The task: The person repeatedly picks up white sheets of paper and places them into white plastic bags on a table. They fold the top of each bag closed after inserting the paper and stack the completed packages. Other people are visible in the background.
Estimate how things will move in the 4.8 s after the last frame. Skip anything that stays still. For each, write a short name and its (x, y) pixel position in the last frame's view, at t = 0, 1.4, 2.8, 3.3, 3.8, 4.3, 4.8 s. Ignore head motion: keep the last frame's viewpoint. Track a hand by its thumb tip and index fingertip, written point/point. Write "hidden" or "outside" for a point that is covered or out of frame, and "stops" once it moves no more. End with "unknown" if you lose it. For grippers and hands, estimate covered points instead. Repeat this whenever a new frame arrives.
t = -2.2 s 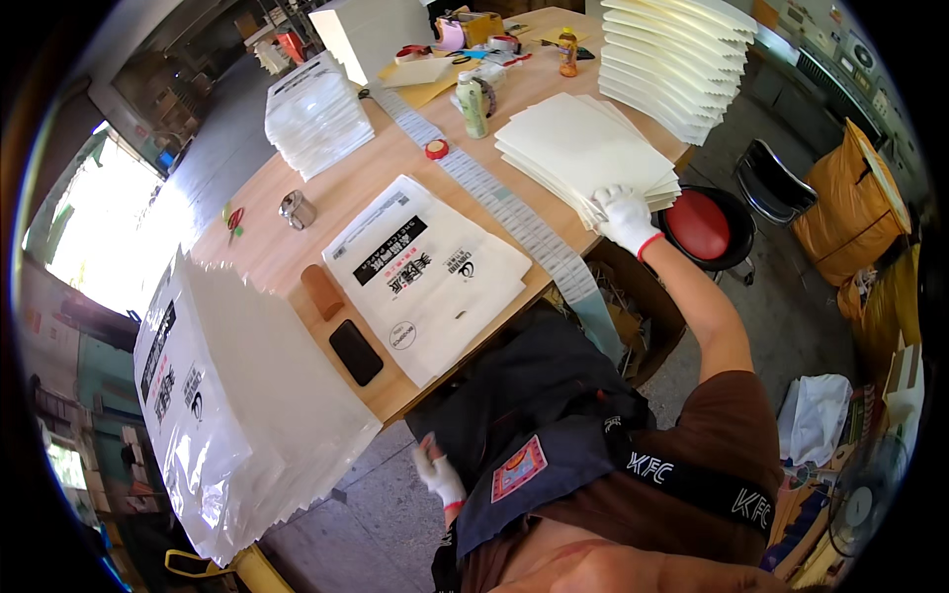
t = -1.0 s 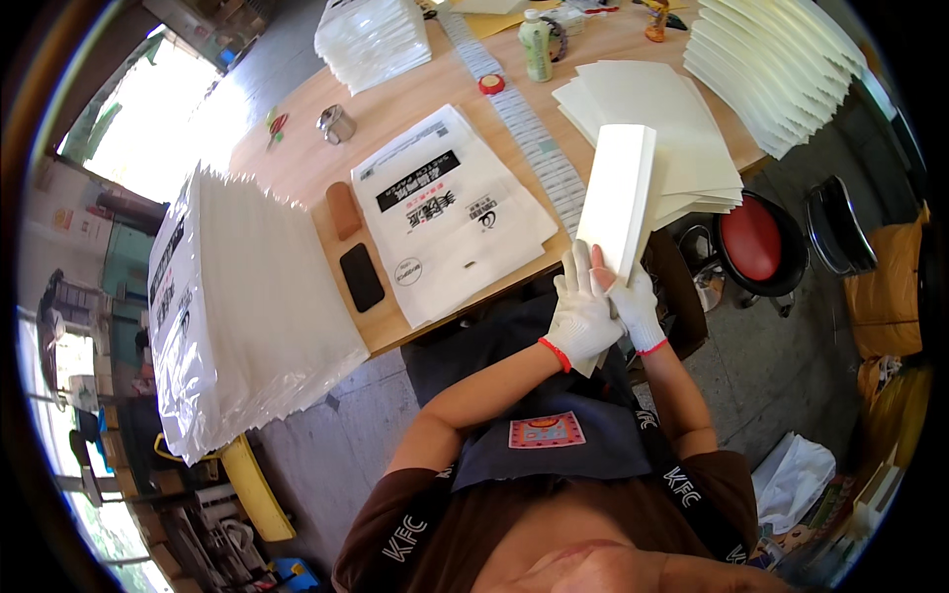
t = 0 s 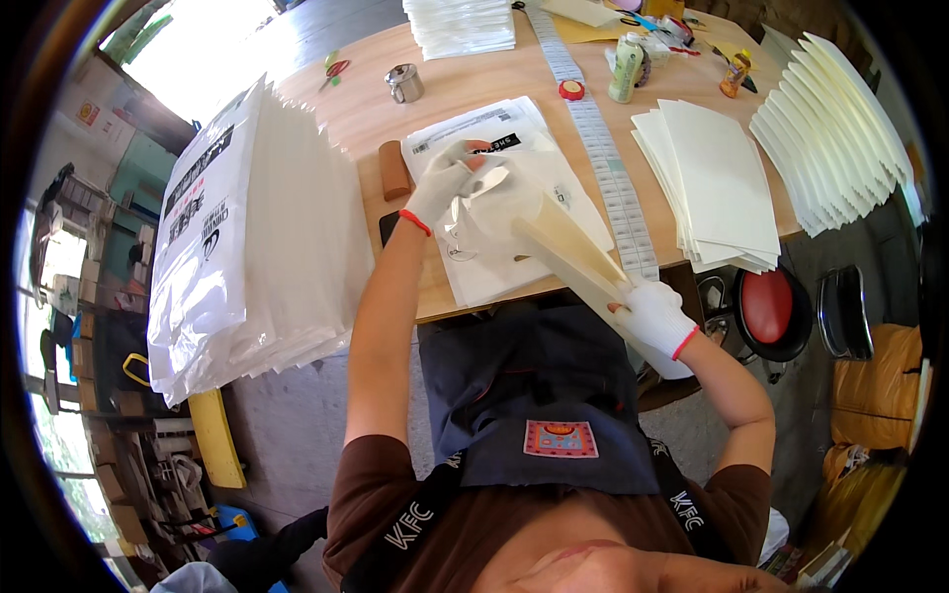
cream paper sheets: (596, 282) (543, 275) hidden hidden hidden hidden hidden
printed white plastic bag: (501, 200) (513, 226) (513, 255) (513, 255) (513, 255) (511, 253) (514, 299)
long strip of sticker labels: (601, 151) (601, 151) (601, 151) (622, 192) (606, 167) (596, 152) (596, 152)
left hand: (480, 158)/(486, 151) (552, 281)/(561, 276) (475, 395)/(469, 398) (616, 296)/(614, 308) (615, 307)/(623, 309) (450, 327)/(440, 328) (511, 388)/(511, 386)
right hand: (613, 309)/(625, 298) (554, 303)/(555, 293) (635, 341)/(636, 345) (653, 317)/(650, 298) (646, 329)/(656, 325) (590, 306)/(588, 304) (461, 231)/(458, 231)

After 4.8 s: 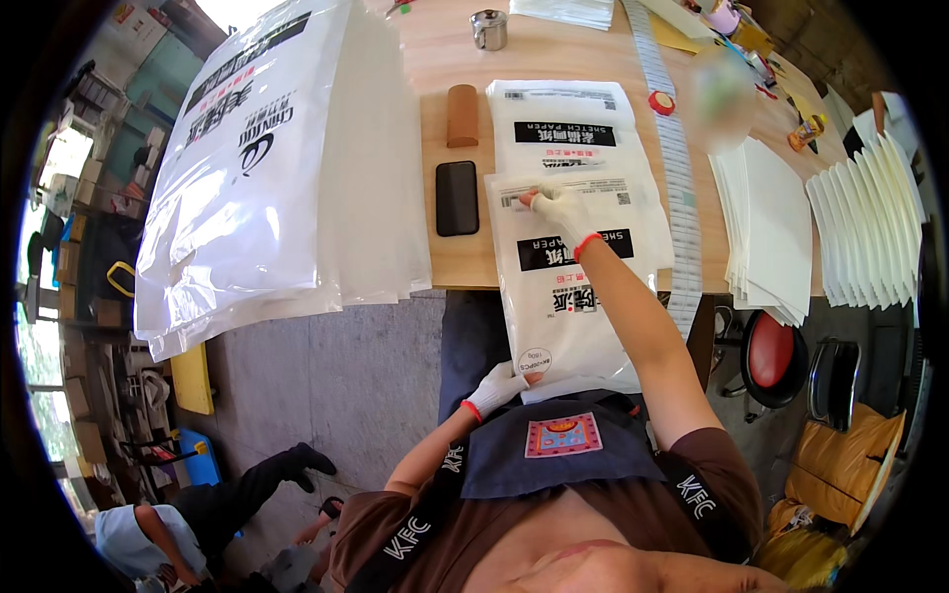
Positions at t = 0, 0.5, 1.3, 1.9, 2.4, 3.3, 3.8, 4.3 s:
printed white plastic bag: (571, 289) (565, 283) (566, 263) (182, 117) (239, 119) stops
cream paper sheets: (777, 222) (777, 222) (777, 222) (777, 222) (777, 222) (717, 284) (697, 278) (681, 296)
printed white plastic bag: (568, 148) (568, 148) (568, 148) (568, 148) (582, 183) (619, 188) (619, 188) (584, 172)
left hand: (538, 376)/(535, 372) (538, 376)/(536, 374) (514, 336)/(521, 320) (94, 270)/(102, 241) (300, 333)/(310, 329) (683, 300)/(683, 293) (676, 364)/(683, 311) (548, 244)/(540, 237)
right hand: (529, 202)/(524, 201) (518, 194)/(520, 193) (618, 341)/(611, 337) (295, 113)/(327, 142) (567, 243)/(561, 247) (684, 369)/(701, 351) (685, 322)/(696, 304) (709, 336)/(702, 315)

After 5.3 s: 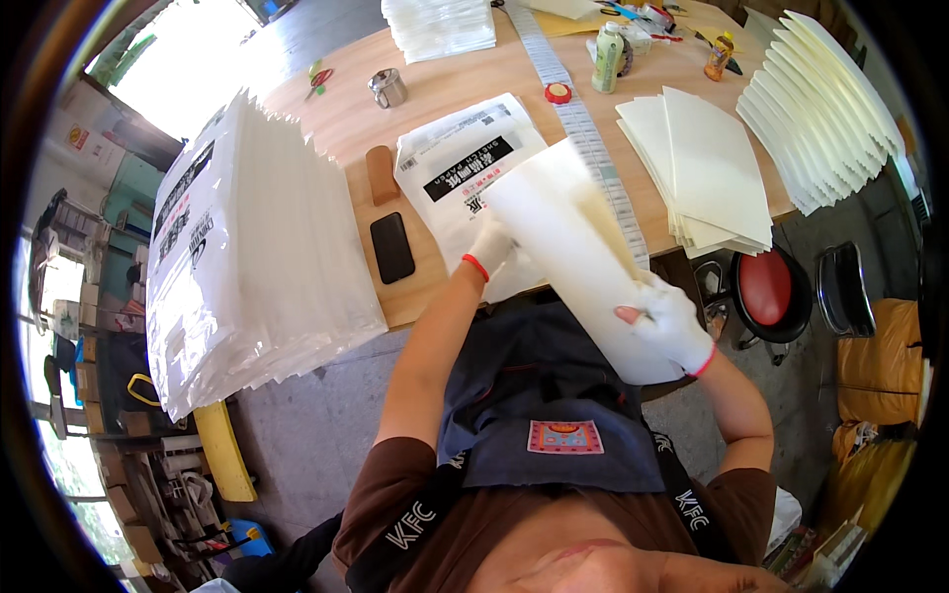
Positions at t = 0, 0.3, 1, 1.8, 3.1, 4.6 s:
cream paper sheets: (581, 259) (562, 256) (555, 245) (558, 235) hidden hidden
printed white plastic bag: (472, 185) (485, 189) (472, 178) (515, 209) (516, 264) (507, 253)
left hand: (517, 212)/(522, 195) (460, 167)/(469, 152) (461, 176)/(466, 159) (624, 293)/(650, 285) (486, 382)/(475, 384) (470, 314)/(450, 312)
right hand: (623, 313)/(620, 288) (594, 289)/(606, 280) (593, 298)/(602, 283) (551, 269)/(556, 253) (595, 358)/(599, 351) (650, 299)/(651, 299)

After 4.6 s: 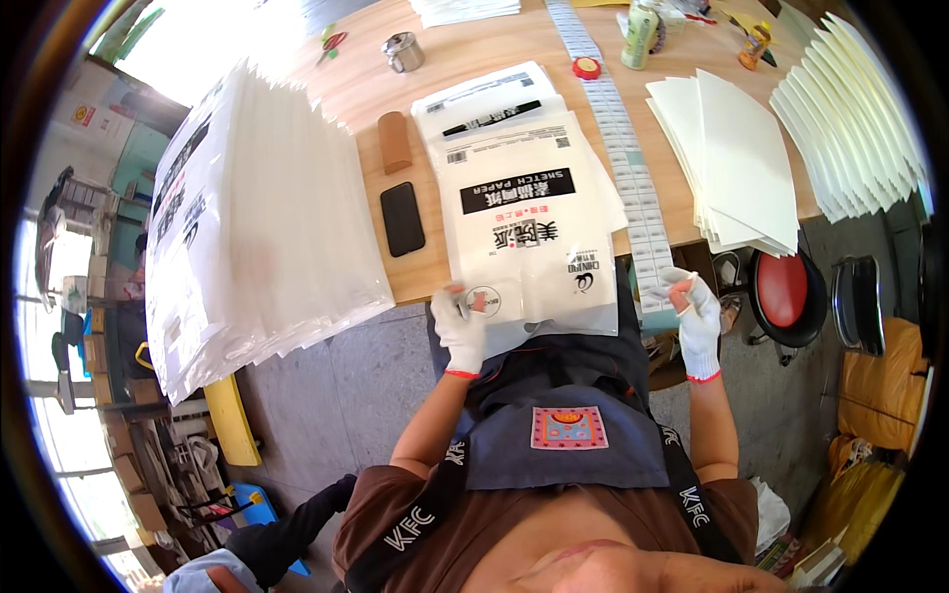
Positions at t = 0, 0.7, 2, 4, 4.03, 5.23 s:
printed white plastic bag: (523, 234) (533, 276) (414, 201) (177, 224) stops
cream paper sheets: (744, 159) (744, 159) (744, 159) (658, 253) (656, 253) (598, 247)
printed white plastic bag: (486, 104) (486, 104) (486, 104) (486, 104) (486, 104) (516, 167)
left hand: (481, 294)/(461, 290) (523, 372)/(524, 366) (355, 397)/(332, 353) (623, 260)/(628, 254) (621, 260)/(626, 251) (488, 125)/(491, 101)
right hand: (670, 295)/(671, 294) (466, 199)/(467, 200) (521, 270)/(506, 270) (733, 281)/(726, 270) (725, 279)/(717, 268) (627, 288)/(638, 274)

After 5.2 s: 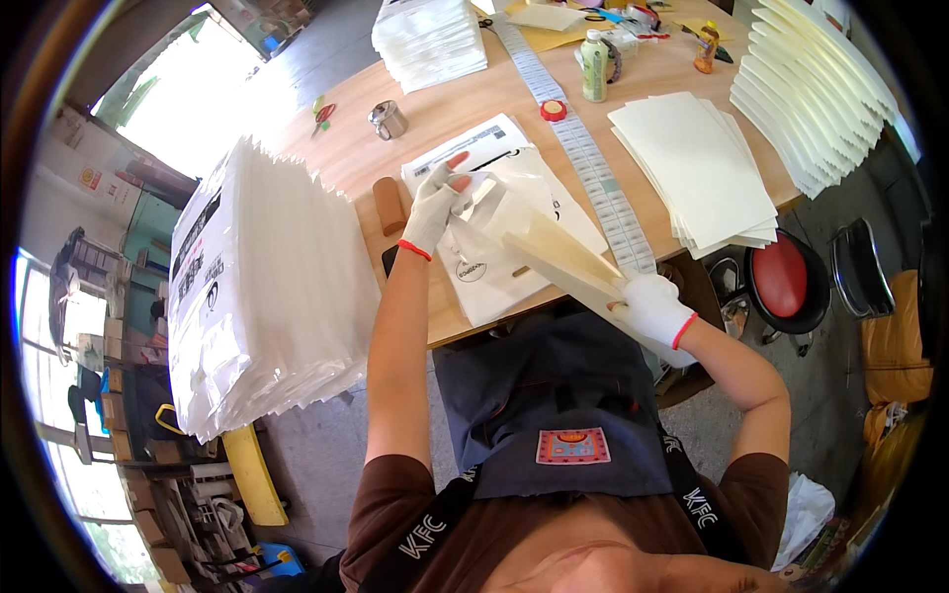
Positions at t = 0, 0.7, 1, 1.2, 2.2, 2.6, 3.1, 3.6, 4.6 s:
cream paper sheets: (586, 277) (572, 274) (573, 294) (559, 251) hidden hidden hidden hidden hidden
printed white plastic bag: (497, 215) (471, 213) (517, 203) (522, 201) (519, 319) (516, 281) (515, 272) (515, 272) (521, 312)
long strip of sticker labels: (593, 175) (593, 175) (593, 175) (593, 175) (593, 175) (593, 175) (611, 201) (602, 197) (581, 163)
left hand: (465, 180)/(466, 158) (503, 209)/(513, 185) (574, 286)/(575, 290) (617, 277)/(611, 279) (476, 441)/(475, 442) (485, 404)/(479, 405) (563, 356)/(555, 355) (633, 304)/(633, 308) (523, 408)/(523, 405)
right hand: (611, 307)/(622, 293) (589, 278)/(595, 269) (577, 250)/(572, 250) (549, 263)/(554, 256) (623, 417)/(633, 409) (609, 365)/(622, 366) (660, 312)/(668, 281) (661, 324)/(669, 318) (463, 253)/(463, 253)

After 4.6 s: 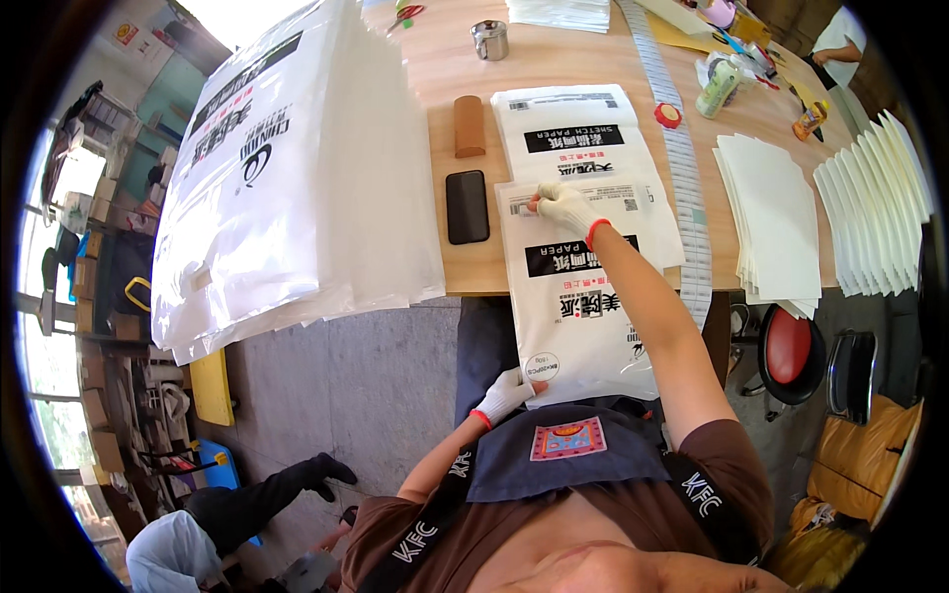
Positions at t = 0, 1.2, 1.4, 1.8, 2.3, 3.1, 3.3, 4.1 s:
printed white plastic bag: (578, 289) (582, 272) (546, 199) (201, 148) (239, 133) stops
cream paper sheets: (771, 218) (771, 218) (771, 218) (771, 218) (771, 218) (773, 265) (708, 302) (713, 305)
printed white plastic bag: (575, 148) (575, 148) (575, 148) (575, 148) (575, 148) (575, 148) (575, 148) (588, 180)
left hand: (545, 386)/(542, 381) (535, 339)/(537, 316) (504, 368)/(504, 309) (131, 281)/(135, 259) (385, 340)/(389, 331) (709, 276)/(708, 280) (656, 286)/(659, 285) (601, 251)/(595, 243)
right hand: (535, 206)/(533, 206) (635, 339)/(628, 341) (611, 293)/(595, 284) (297, 129)/(337, 153) (631, 259)/(629, 259) (733, 321)/(741, 322) (735, 341)/(742, 317) (714, 334)/(710, 315)

